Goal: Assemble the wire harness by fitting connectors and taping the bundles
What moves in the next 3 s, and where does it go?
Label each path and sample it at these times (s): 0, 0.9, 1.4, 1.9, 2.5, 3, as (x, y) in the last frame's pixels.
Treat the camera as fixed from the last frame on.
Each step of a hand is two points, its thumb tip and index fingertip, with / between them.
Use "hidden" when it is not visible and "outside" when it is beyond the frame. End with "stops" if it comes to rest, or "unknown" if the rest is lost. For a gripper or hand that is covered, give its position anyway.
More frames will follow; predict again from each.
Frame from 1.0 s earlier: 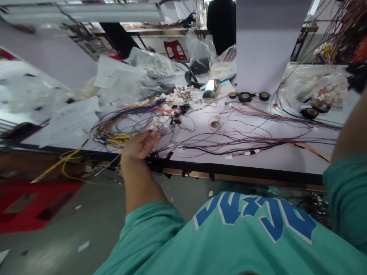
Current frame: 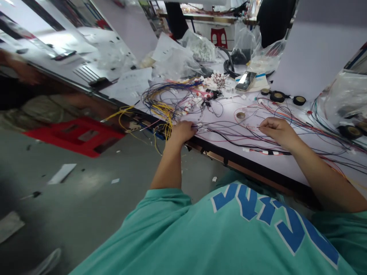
black connector with red and dark wires: (193, 128) (167, 151) (223, 153) (249, 130) (249, 132) (247, 134)
right hand: (259, 129)/(261, 132) (295, 98)/(295, 95) (266, 93)/(272, 103) (260, 142)/(265, 149) (258, 146)/(264, 150) (256, 145)/(265, 153)

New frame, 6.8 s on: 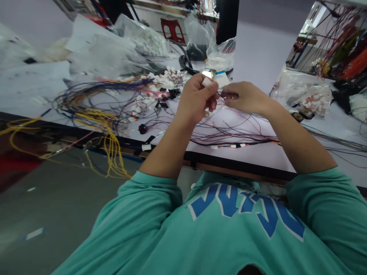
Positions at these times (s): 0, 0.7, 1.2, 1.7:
black connector with red and dark wires: (142, 129) (142, 129) (138, 127) (136, 122)
white connector with thin wires: (208, 82) (173, 108) hidden hidden
left hand: (221, 83)/(212, 86) (182, 111)/(178, 111) (138, 126)/(141, 123) (146, 128)/(140, 118)
right hand: (225, 102)/(224, 104) (228, 125)/(228, 127) (231, 125)/(228, 127) (251, 125)/(247, 124)

